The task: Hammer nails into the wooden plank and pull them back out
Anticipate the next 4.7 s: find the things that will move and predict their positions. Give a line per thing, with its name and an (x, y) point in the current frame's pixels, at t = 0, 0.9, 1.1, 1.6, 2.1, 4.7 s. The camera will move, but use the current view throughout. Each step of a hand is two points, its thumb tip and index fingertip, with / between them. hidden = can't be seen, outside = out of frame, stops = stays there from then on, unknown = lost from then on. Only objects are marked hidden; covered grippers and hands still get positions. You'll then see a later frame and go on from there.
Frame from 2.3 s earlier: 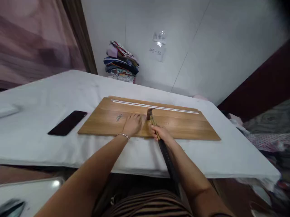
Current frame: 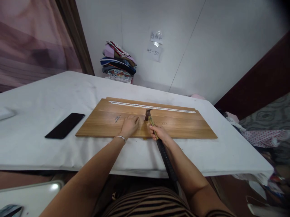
claw hammer with yellow and black handle: (158, 139) (137, 131) (128, 136) (129, 139) (132, 137) hidden
left hand: (138, 119)/(139, 121) (149, 110)/(148, 116) (144, 115)/(143, 118) (145, 117)/(142, 120) (145, 117)/(145, 121) unknown
right hand: (148, 126)/(150, 127) (139, 120)/(140, 116) (146, 129)/(144, 126) (180, 119)/(180, 118) (179, 119)/(179, 119) (178, 120)/(177, 119)

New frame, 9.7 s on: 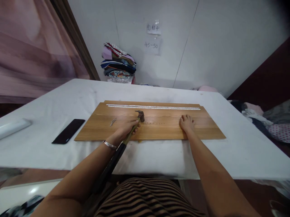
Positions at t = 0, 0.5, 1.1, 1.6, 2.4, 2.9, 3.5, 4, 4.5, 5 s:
right hand: (182, 118)/(182, 117) (182, 118)/(181, 117) (182, 118)/(181, 117) (182, 118)/(181, 117) (182, 118)/(181, 117) (182, 118)/(181, 117) (174, 120)/(174, 118) stops

